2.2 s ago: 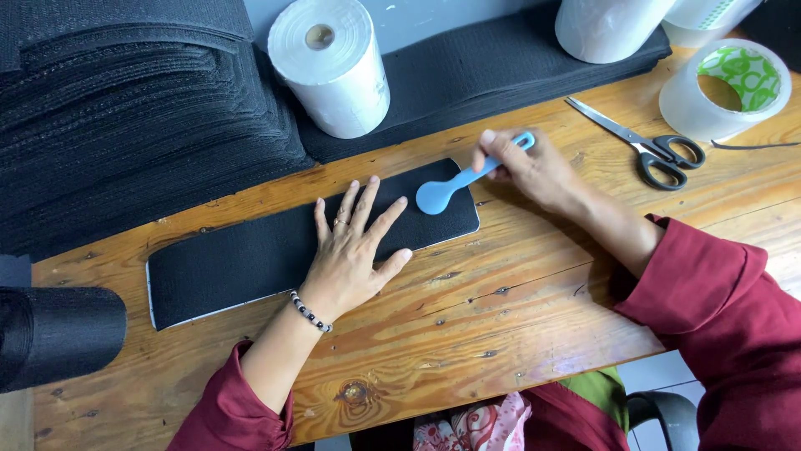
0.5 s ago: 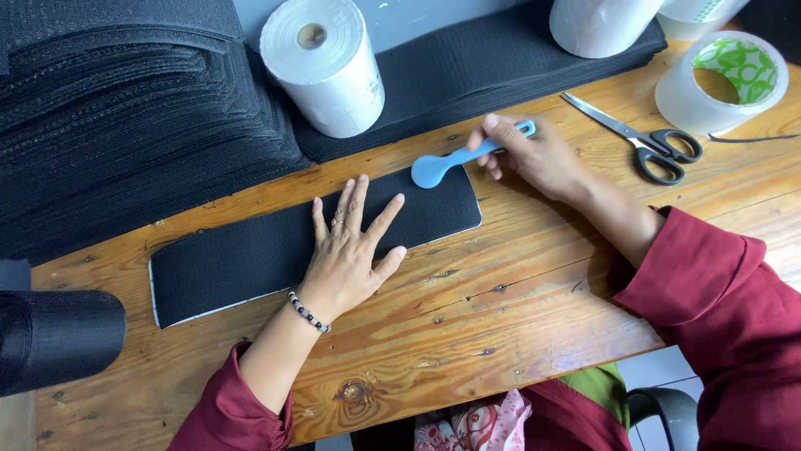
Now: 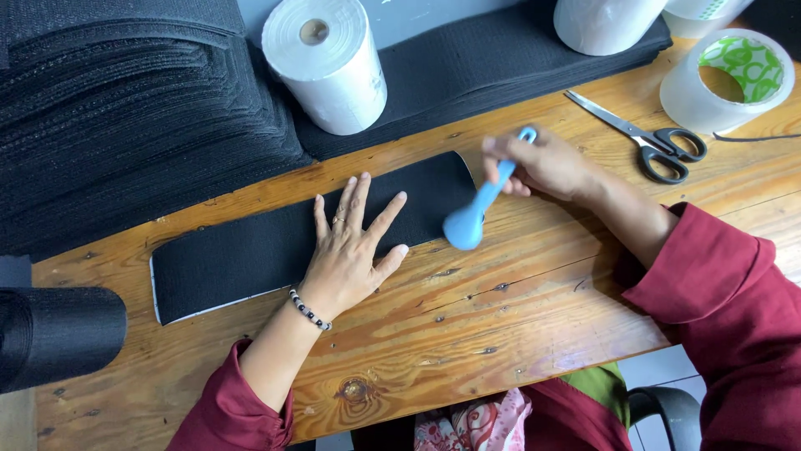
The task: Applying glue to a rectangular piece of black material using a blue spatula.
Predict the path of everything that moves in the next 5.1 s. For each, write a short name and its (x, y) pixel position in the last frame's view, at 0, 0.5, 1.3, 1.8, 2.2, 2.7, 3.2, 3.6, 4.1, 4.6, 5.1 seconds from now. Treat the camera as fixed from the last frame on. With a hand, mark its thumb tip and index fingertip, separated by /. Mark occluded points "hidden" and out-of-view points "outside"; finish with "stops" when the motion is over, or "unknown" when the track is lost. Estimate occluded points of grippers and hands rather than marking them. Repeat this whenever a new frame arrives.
light blue plastic spatula brush: (487, 193) (517, 175) (498, 132) (497, 140) (499, 146) (503, 156) (506, 160) (493, 181) (484, 187) (481, 187) (453, 153)
right hand: (484, 141)/(492, 183) (514, 121)/(523, 158) (523, 85)/(510, 116) (517, 91)/(504, 123) (514, 97)/(506, 129) (518, 102)/(511, 142) (516, 109)/(511, 150) (499, 130)/(498, 165) (492, 135)/(489, 165) (489, 138)/(486, 169) (471, 119)/(457, 145)

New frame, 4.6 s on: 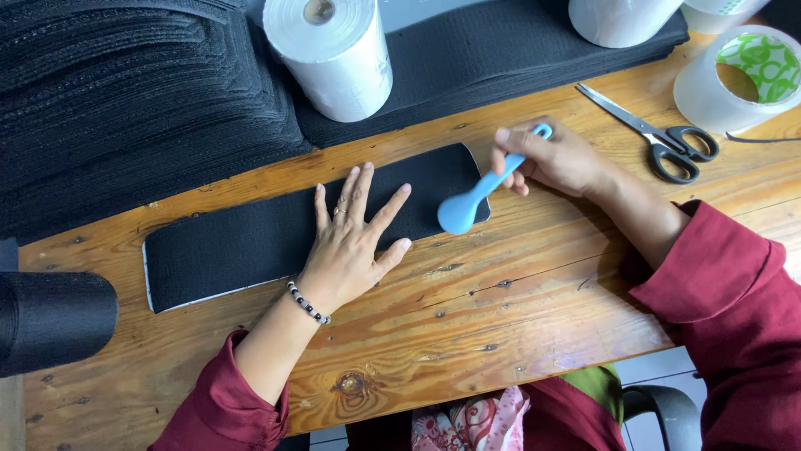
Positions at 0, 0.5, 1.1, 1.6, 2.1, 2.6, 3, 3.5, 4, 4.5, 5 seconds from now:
light blue plastic spatula brush: (488, 183) (460, 146) (463, 158) (493, 176) (510, 153) (513, 152) (500, 159) (506, 127) (513, 120) (512, 119) (549, 107)
left hand: (405, 242)/(408, 188) (404, 243)/(409, 188) (404, 244)/(408, 189) (405, 243)/(408, 189) (404, 243)/(408, 188) (407, 244)/(407, 189) (406, 245)/(409, 192) (412, 244)/(408, 191) (412, 245)/(410, 191) (410, 245)/(415, 194) (439, 235)/(443, 182)
right hand: (499, 132)/(494, 164) (480, 111)/(465, 138) (479, 120)/(466, 148) (503, 126)/(501, 155) (523, 101)/(517, 132) (526, 96)/(518, 138) (516, 106)/(509, 139) (533, 75)/(515, 109) (547, 67)/(524, 106) (542, 65)/(520, 108) (578, 43)/(555, 96)

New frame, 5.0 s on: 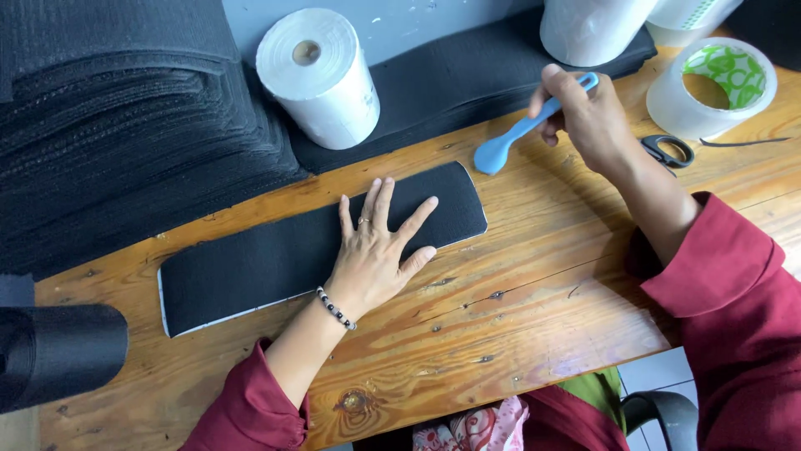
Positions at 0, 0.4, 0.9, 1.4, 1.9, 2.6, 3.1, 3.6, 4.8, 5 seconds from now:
light blue plastic spatula brush: (527, 125) (521, 134) (511, 141) (487, 175) (494, 149) (498, 177) (485, 189) (479, 186) (482, 202) (483, 139)
black rectangular strip with white edge: (322, 249) (322, 249) (321, 248) (324, 248) (325, 248) (324, 249) (326, 247) (329, 245) (339, 238) (341, 240)
left hand: (432, 250)/(433, 200) (432, 250)/(433, 199) (431, 250)/(436, 199) (431, 247)/(433, 199) (418, 255)/(423, 199) (420, 255)/(410, 200) (412, 256)/(412, 200) (416, 253)/(404, 200) (407, 249)/(390, 196) (408, 253)/(390, 196)
right hand: (548, 66)/(532, 115) (527, 80)/(516, 133) (509, 97)/(503, 143) (493, 130)/(493, 163) (508, 99)/(499, 132) (502, 126)/(502, 159) (489, 151)/(488, 169) (489, 151)/(483, 164) (486, 169)/(486, 183) (501, 112)/(493, 125)

